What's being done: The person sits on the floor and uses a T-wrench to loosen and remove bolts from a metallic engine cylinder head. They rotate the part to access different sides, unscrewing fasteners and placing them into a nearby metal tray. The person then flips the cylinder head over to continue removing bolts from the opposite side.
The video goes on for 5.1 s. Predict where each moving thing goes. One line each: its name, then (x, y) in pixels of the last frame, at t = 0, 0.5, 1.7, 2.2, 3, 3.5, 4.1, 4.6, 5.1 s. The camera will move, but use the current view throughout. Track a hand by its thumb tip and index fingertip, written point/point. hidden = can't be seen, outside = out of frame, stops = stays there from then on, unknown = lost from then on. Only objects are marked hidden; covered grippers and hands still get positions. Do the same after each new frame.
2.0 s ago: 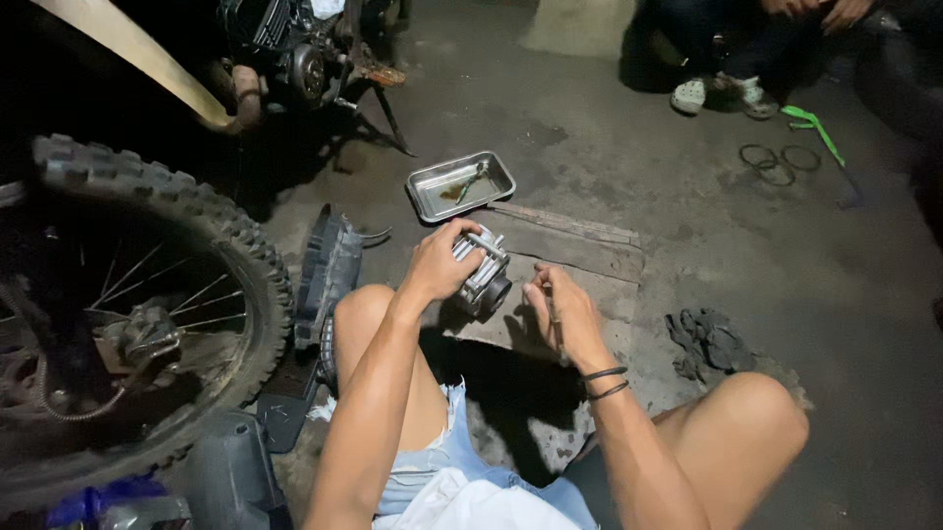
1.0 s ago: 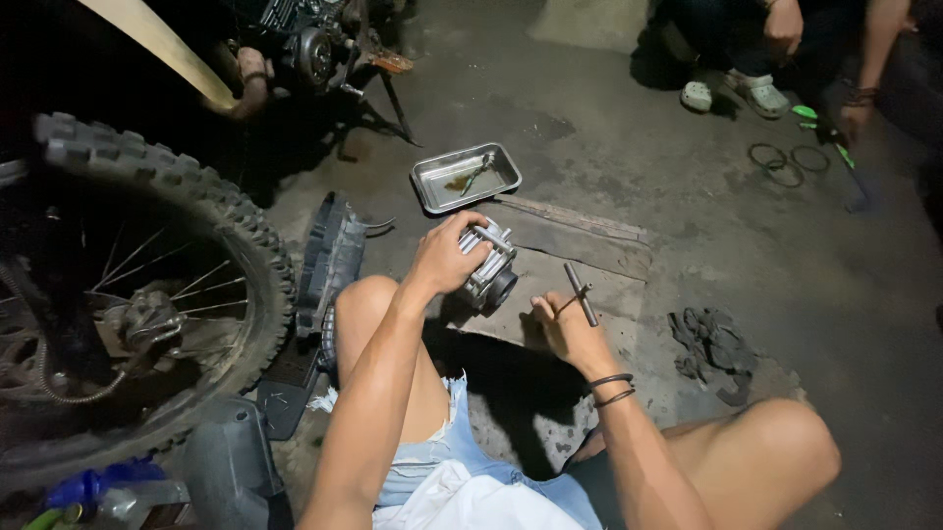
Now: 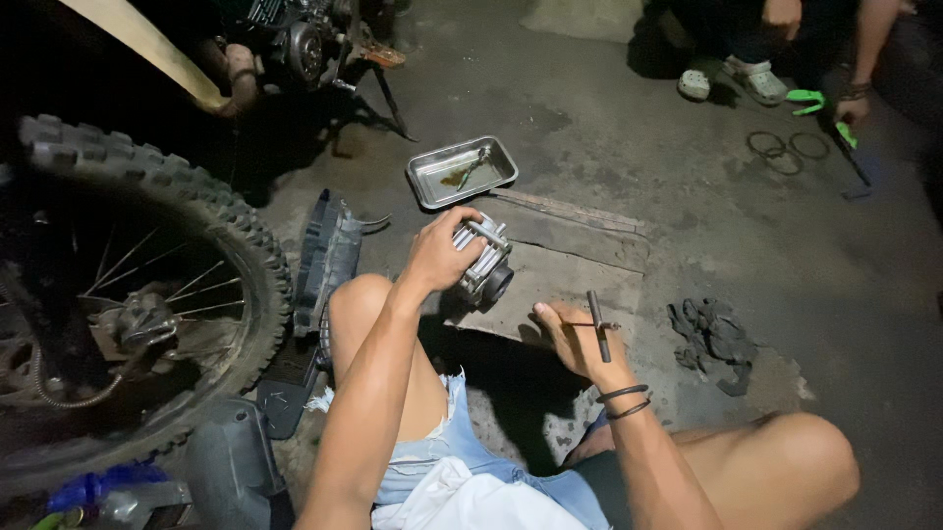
finned metal engine cylinder with green gasket: (483, 264) (485, 263) (486, 264) (483, 262) (489, 245) (500, 257) (502, 243) (512, 236) (513, 232)
metal T-wrench: (588, 325) (580, 338) (547, 378) (557, 379) (762, 382) (627, 338) (586, 283) (605, 283) (620, 284)
left hand: (482, 244)/(479, 219) (483, 243)/(480, 219) (484, 243)/(480, 219) (483, 243)/(479, 218) (502, 266)/(473, 220) (506, 279)/(479, 234) (508, 271)/(494, 221) (527, 257)/(505, 206) (534, 241)/(511, 195)
right hand: (539, 300)/(550, 328) (535, 306)/(537, 319) (530, 319)/(534, 320) (546, 333)/(552, 335) (692, 294)/(666, 285) (595, 277)/(599, 272) (565, 226)/(565, 217) (591, 222)/(590, 219) (601, 235)/(602, 221)

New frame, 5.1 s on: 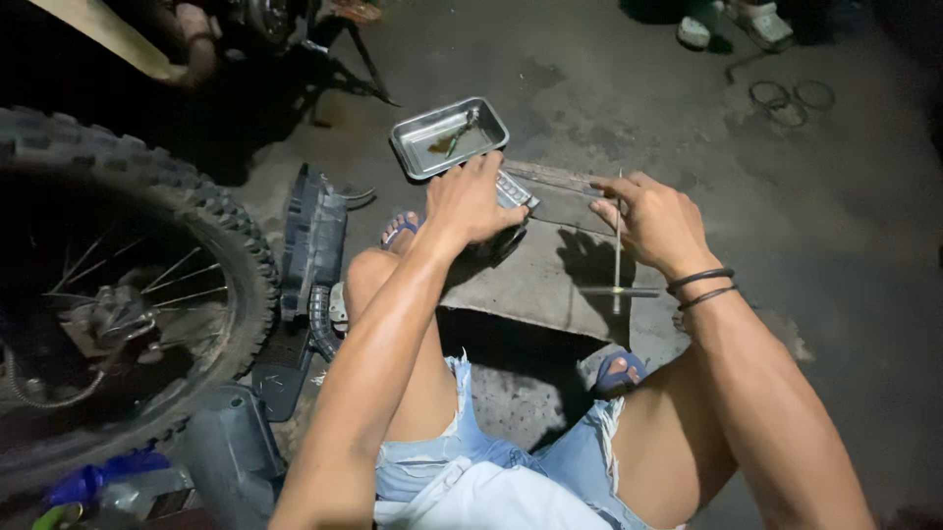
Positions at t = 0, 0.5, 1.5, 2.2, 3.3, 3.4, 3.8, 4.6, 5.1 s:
finned metal engine cylinder with green gasket: (502, 205) (483, 206) (463, 198) (460, 200) (461, 202) (462, 201) (463, 202) (467, 204) (506, 204)
metal T-wrench: (617, 256) (634, 264) (650, 216) (583, 211) (626, 136) (625, 141) (603, 166) (615, 167) (613, 176)
left hand: (525, 213)/(499, 163) (494, 201)/(467, 157) (463, 181)/(443, 151) (462, 181)/(445, 152) (463, 182)/(446, 153) (463, 180)/(447, 152) (462, 182)/(448, 153) (473, 190)/(455, 155) (530, 211)/(515, 167)
right hand: (597, 204)/(598, 188) (609, 212)/(609, 208) (606, 199)/(628, 226) (612, 223)/(619, 236) (641, 170)/(652, 169) (645, 172)/(660, 173) (629, 182)/(644, 206) (629, 188)/(647, 187) (631, 198)/(652, 202)

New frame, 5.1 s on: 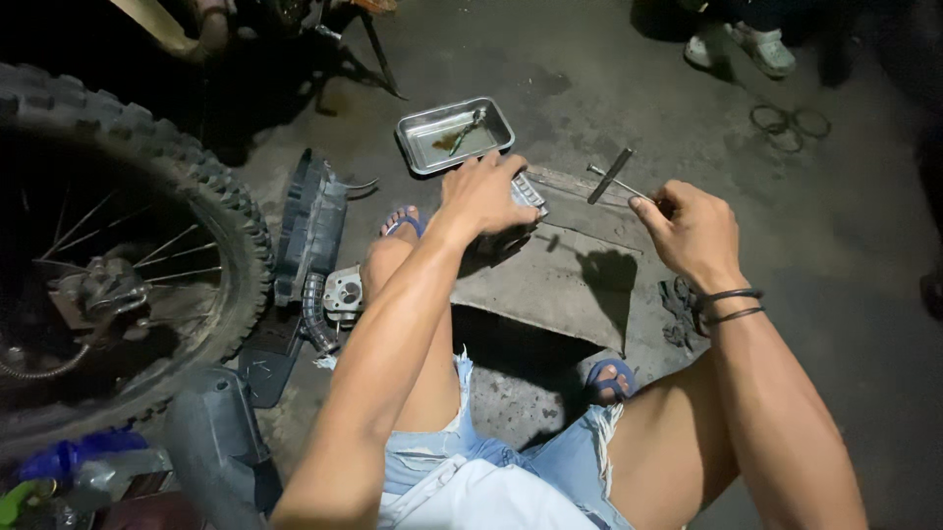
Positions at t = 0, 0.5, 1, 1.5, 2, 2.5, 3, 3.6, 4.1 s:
metal T-wrench: (622, 184) (611, 195) (594, 208) (594, 206) stops
left hand: (538, 213)/(525, 168) (551, 213)/(539, 169) (570, 208)/(562, 203) (561, 213)/(551, 199) (554, 200)/(552, 192) stops
right hand: (639, 207)/(659, 213) (631, 211)/(646, 212) (614, 221)/(622, 216) (616, 216)/(621, 221) (618, 212)/(629, 223) (613, 211)/(621, 217) (612, 216)/(622, 215) (607, 215)/(615, 214) (614, 208)/(619, 223)

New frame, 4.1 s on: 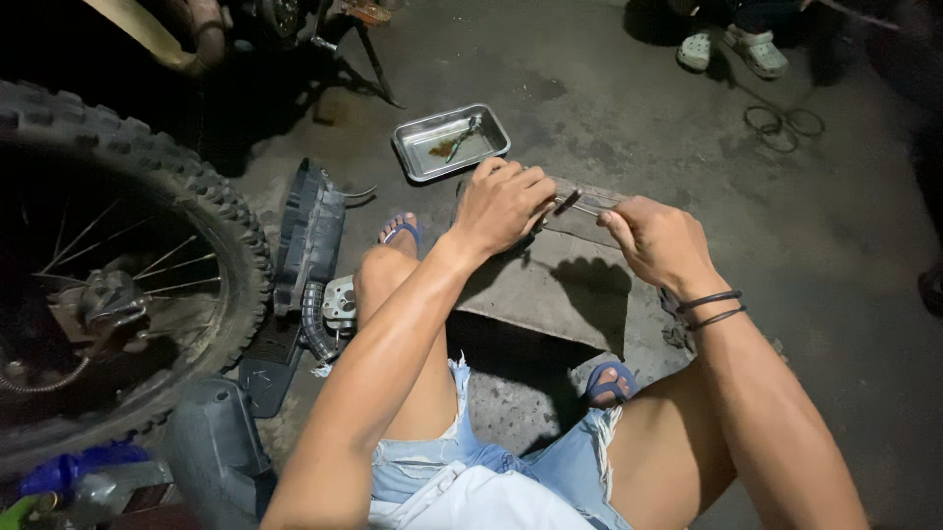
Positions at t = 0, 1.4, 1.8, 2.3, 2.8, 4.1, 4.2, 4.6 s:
finned metal engine cylinder with green gasket: (511, 209) (513, 208) (512, 208) (521, 207) (520, 202) (519, 189) (515, 182) (501, 177)
metal T-wrench: (584, 206) (580, 204) (577, 204) (583, 198) (601, 213) (637, 159) (641, 151) (676, 147)
left hand: (549, 203)/(544, 196) (545, 202)/(539, 194) (543, 201)/(539, 195) (539, 204)/(547, 171) (542, 222)/(508, 170) (543, 180)/(494, 151) (538, 170)/(489, 143) (501, 153)/(463, 133)
right hand: (608, 213)/(614, 227) (603, 215)/(614, 210) (603, 219)/(612, 211) (608, 209)/(618, 211) (630, 247)/(632, 230) (656, 185)/(660, 180) (661, 183)/(665, 175) (673, 171)/(675, 164)

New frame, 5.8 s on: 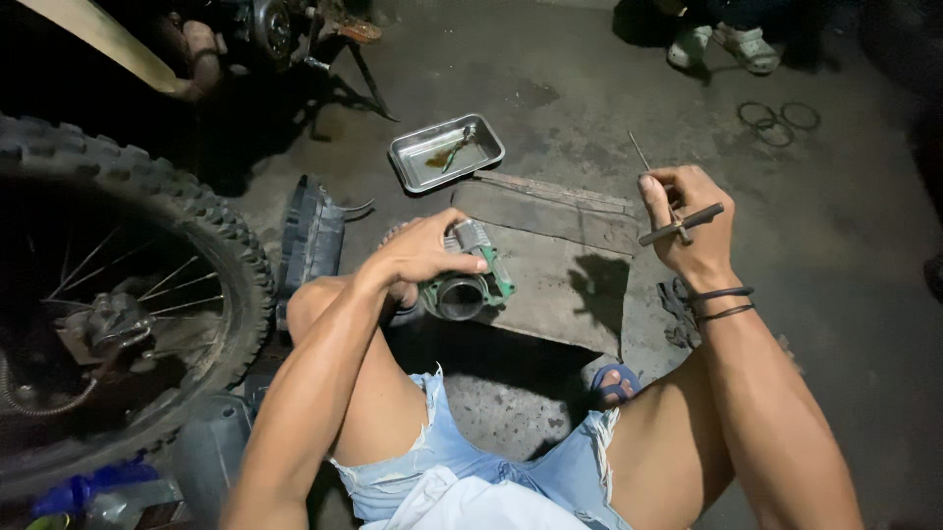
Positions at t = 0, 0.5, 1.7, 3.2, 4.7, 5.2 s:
finned metal engine cylinder with green gasket: (466, 272) (465, 264) (489, 222) (533, 193) (540, 198) (533, 194)
metal T-wrench: (672, 212) (676, 212) (665, 216) (611, 227) (616, 234) (621, 231)
left hand: (484, 271)/(467, 229) (486, 268)/(465, 220) (481, 199)/(481, 169) (489, 162)/(474, 133) (509, 170)/(498, 146) (492, 159)/(489, 135)
right hand: (652, 176)/(646, 176) (652, 178)/(648, 182) (637, 185)/(639, 189) (561, 216)/(565, 195) (563, 223)/(570, 210) (572, 212)/(570, 194)

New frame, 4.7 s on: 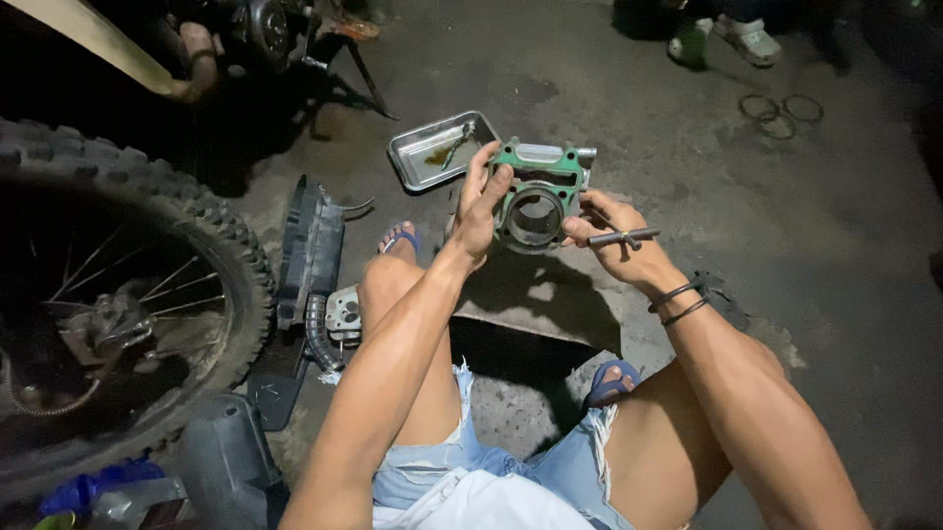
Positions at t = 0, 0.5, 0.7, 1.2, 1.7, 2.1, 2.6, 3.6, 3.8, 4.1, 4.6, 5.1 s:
left hand: (505, 168)/(495, 143) (488, 157)/(486, 133) (494, 162)/(486, 139) (500, 182)/(479, 127) (498, 196)/(475, 131) (500, 189)/(471, 127) (509, 179)/(474, 129) (511, 177)/(479, 134) (511, 179)/(481, 137) (509, 179)/(481, 139) (509, 167)/(491, 139) (509, 168)/(496, 156)
right hand: (560, 220)/(568, 207) (569, 209)/(568, 191) (570, 202)/(564, 190) (571, 206)/(562, 179) (569, 222)/(559, 194) (571, 215)/(559, 192) (571, 211)/(557, 194) (561, 208)/(551, 206) (561, 208)/(553, 210) stops

